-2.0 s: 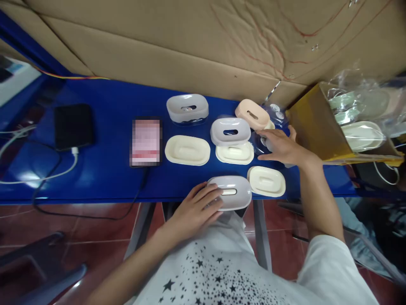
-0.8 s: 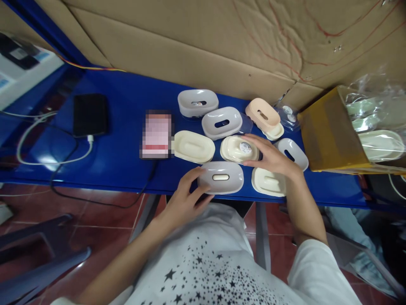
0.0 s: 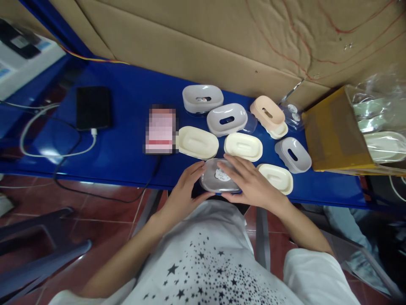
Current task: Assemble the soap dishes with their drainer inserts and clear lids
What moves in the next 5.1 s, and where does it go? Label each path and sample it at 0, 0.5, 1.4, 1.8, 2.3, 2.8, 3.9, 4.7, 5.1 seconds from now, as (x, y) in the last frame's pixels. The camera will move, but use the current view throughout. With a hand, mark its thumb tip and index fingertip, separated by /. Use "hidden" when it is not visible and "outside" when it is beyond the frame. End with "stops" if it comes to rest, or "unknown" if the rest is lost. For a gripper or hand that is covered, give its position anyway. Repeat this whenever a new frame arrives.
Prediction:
grey soap dish: (219, 177) (236, 161) (240, 148) stops
clear lid with sticker: (220, 175) (238, 159) (241, 146) stops
cream drainer tray: (198, 142) (197, 145) (215, 181) (216, 181) (218, 180) (219, 180) hidden hidden (220, 178)
grey soap dish: (293, 155) (293, 155) (289, 149) (218, 181) (210, 182) (220, 181) (212, 191) (217, 183) (220, 178)
cream drainer tray: (279, 131) (279, 131) (279, 131) (279, 131) (279, 131) (280, 131) (221, 175) (219, 175) (272, 156)
left hand: (214, 192)/(208, 167) (206, 175)/(210, 156) (212, 197)/(214, 173) (208, 198)/(210, 174) (200, 198)/(208, 179) (207, 194)/(215, 177) (207, 192)/(212, 165) (207, 190)/(210, 171) (208, 191)/(214, 174)
right hand: (223, 193)/(216, 163) (234, 174)/(241, 148) (281, 168)/(279, 154) (221, 199)/(209, 193) (212, 203)/(201, 196) (275, 137)/(270, 128) (237, 200)/(231, 194) (228, 198)/(221, 189) (273, 176)/(279, 170)

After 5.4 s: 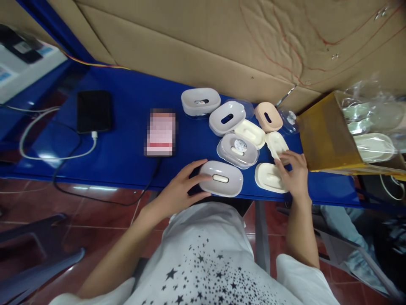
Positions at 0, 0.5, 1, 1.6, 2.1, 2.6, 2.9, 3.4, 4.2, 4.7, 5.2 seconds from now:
grey soap dish: (221, 179) (221, 178) (221, 178) (217, 178) (213, 155) (212, 144) stops
cream drainer tray: (277, 147) (280, 147) (280, 147) (280, 147) (280, 147) (280, 147) (281, 149) (277, 128) stops
clear lid with sticker: (290, 120) (287, 120) (248, 157) (218, 174) (212, 153) (211, 140) stops
cream drainer tray: (270, 177) (270, 177) (270, 177) (270, 177) (272, 176) (243, 179) (229, 179) (225, 175) stops
peach soap dish: (268, 117) (268, 117) (268, 117) (268, 117) (268, 117) (268, 117) (268, 117) (277, 110) (225, 176) stops
left hand: (209, 192)/(213, 180) (208, 191)/(212, 180) (210, 192)/(208, 161) (209, 192)/(213, 169) (206, 169)/(205, 149) (215, 175)/(225, 159) (221, 192)/(227, 185) (207, 190)/(218, 181) (211, 192)/(216, 172) (211, 189)/(215, 174) (213, 189)/(215, 175)
right hand: (276, 160)/(278, 158) (278, 130)/(287, 115) (252, 173)/(257, 149) (219, 200)/(213, 174) (264, 183)/(267, 170) (243, 190)/(245, 170) (279, 147)/(276, 136) (286, 116)/(281, 116) (232, 192)/(222, 184) (260, 178)/(251, 168) (278, 126)/(290, 119)

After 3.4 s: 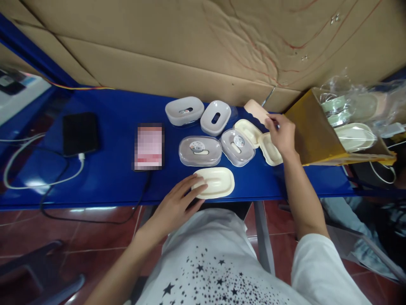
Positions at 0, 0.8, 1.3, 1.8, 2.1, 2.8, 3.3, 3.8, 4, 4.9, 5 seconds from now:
cream drainer tray: (270, 149) (270, 149) (270, 149) (270, 149) (270, 149) (270, 149) (270, 149) (270, 149) (270, 149) (270, 149) (255, 125)
peach soap dish: (259, 113) (215, 182) (215, 182) (216, 181) (217, 182) (212, 187) (212, 187) (223, 187) (260, 171) (290, 162) (290, 162)
clear lid with sticker: (277, 127) (277, 127) (277, 127) (276, 122) (277, 120) (218, 184) (215, 185) (228, 184) (264, 170) (294, 160) (294, 160)
left hand: (200, 198)/(209, 188) (204, 200)/(206, 179) (204, 197)/(206, 181) (206, 197)/(206, 182) (206, 197)/(208, 183) (207, 200)/(203, 173) (208, 201)/(208, 175) (208, 201)/(209, 177) (207, 197)/(210, 178) (205, 194)/(210, 186) (206, 194)/(210, 187)
right hand: (268, 117)/(264, 117) (225, 197)/(214, 191) (250, 180)/(241, 171) (265, 126)/(276, 118) (270, 126)/(281, 115) (222, 203)/(212, 187) (220, 204)/(208, 190) (231, 201)/(224, 187) (264, 184)/(263, 167) (231, 126)/(231, 106) (237, 128)/(240, 108)

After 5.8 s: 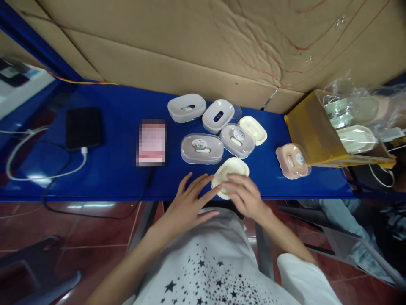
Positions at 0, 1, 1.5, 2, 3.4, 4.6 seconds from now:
cream drainer tray: (230, 176) (206, 199) (214, 183) (214, 189) hidden hidden
grey soap dish: (218, 116) (218, 180) (218, 182) (217, 187) (217, 188) (221, 167)
clear lid with sticker: (237, 113) (237, 113) (237, 113) (229, 111) (216, 187) (222, 163)
left hand: (216, 208)/(221, 188) (205, 200)/(205, 173) (208, 203)/(211, 180) (206, 203)/(210, 186) (210, 203)/(206, 171) (182, 128)/(185, 110)
right hand: (231, 189)/(221, 174) (227, 195)/(218, 191) (223, 199)/(216, 195) (238, 112)/(230, 106) (219, 203)/(212, 178) (222, 186)/(209, 180)

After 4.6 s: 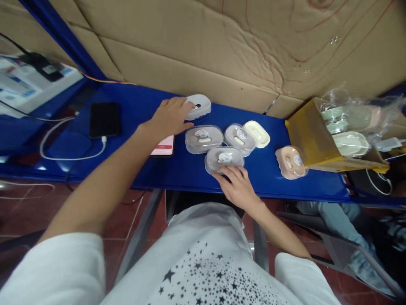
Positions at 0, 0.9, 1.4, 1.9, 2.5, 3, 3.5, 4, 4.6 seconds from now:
grey soap dish: (224, 162) (237, 140) stops
clear lid with sticker: (225, 158) (239, 136) stops
grey soap dish: (197, 106) (221, 165) (215, 174) (240, 173) (243, 172) (218, 171) (224, 172) (223, 173) (224, 169)
cream drainer tray: (257, 134) (257, 134) (257, 134) (257, 134) (257, 134) (269, 123) (222, 191) (222, 175) (223, 169)
left hand: (190, 125)/(194, 110) (203, 188)/(209, 176) (196, 186)/(205, 177) unknown
right hand: (223, 181)/(212, 174) (221, 181)/(230, 163) (230, 183)/(227, 171) (238, 189)/(233, 179) (246, 169)/(239, 165) (271, 134)/(270, 133) (240, 192)/(234, 188) (232, 190)/(225, 182) (230, 185)/(224, 175)

